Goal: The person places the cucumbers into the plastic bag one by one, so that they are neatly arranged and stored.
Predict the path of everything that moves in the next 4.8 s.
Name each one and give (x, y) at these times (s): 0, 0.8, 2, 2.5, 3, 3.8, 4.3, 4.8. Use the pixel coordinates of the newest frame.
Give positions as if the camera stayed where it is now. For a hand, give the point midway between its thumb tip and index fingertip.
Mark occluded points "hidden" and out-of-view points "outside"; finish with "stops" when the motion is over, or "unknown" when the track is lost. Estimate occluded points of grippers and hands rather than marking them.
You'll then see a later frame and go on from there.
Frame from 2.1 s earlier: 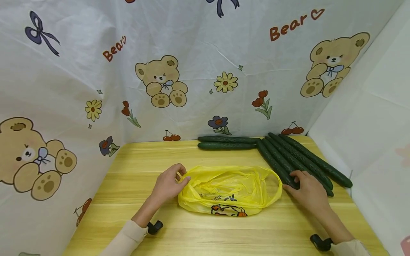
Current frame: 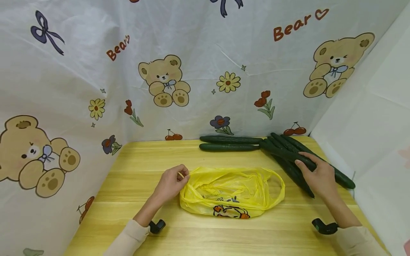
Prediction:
dark green cucumber: (288, 156) (281, 157) (230, 177) (217, 179) stops
right hand: (301, 158) (297, 160) (248, 173) (229, 174) (237, 178) (241, 172) (251, 172) (280, 171)

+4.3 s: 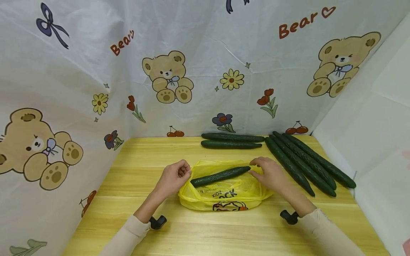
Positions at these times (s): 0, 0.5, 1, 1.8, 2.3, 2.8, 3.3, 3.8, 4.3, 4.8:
dark green cucumber: (290, 164) (290, 164) (290, 165) (289, 163) (291, 157) (293, 155) (292, 153) (295, 150) (300, 150) (293, 156)
right hand: (253, 170) (282, 170) (300, 177) (299, 175) (307, 166) (309, 163) (308, 160) (312, 158) (320, 159) (313, 163)

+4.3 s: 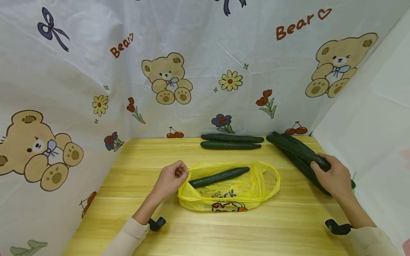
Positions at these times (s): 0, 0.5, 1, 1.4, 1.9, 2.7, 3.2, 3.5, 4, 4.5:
dark green cucumber: (299, 150) (291, 156) (273, 163) (253, 173) (226, 180) (220, 182) (221, 185) stops
right hand: (319, 159) (312, 163) (295, 167) (275, 174) (247, 179) (237, 179) (240, 177) (242, 177) (258, 173) (306, 172)

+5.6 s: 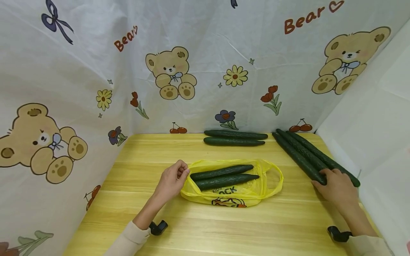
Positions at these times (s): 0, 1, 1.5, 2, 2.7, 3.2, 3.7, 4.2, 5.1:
long dark green cucumber: (304, 163) (307, 154) (310, 151) (311, 152) (311, 155) (298, 160) (279, 166) (268, 173) (234, 180)
right hand: (322, 179) (330, 165) (334, 162) (336, 162) (333, 165) (323, 167) (309, 172) (298, 175) (260, 175)

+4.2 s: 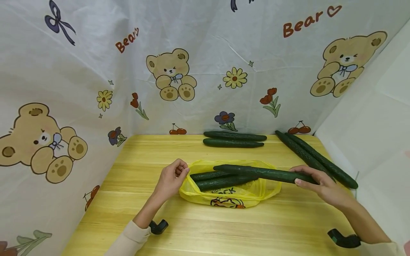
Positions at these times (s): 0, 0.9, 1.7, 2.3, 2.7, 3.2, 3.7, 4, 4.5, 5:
long dark green cucumber: (267, 174) (234, 180) (228, 184) (228, 187) (229, 189) stops
left hand: (191, 170) (191, 172) (192, 171) (193, 169) (192, 169) (192, 169) (192, 169) (192, 169) (191, 168) (200, 163)
right hand: (296, 176) (259, 176) (250, 180) (246, 181) (247, 186) (255, 180) (272, 175) (297, 171) (327, 174) (324, 173)

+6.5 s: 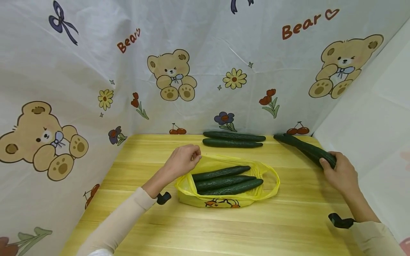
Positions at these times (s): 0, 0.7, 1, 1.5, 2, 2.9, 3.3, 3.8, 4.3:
long curved dark green cucumber: (307, 148) (311, 148) (312, 147) (312, 145) (311, 146) (281, 162) (260, 166) (233, 167) (226, 169)
right hand: (331, 156) (335, 156) (337, 156) (338, 155) (336, 156) (310, 165) (287, 166) (258, 164) (243, 165)

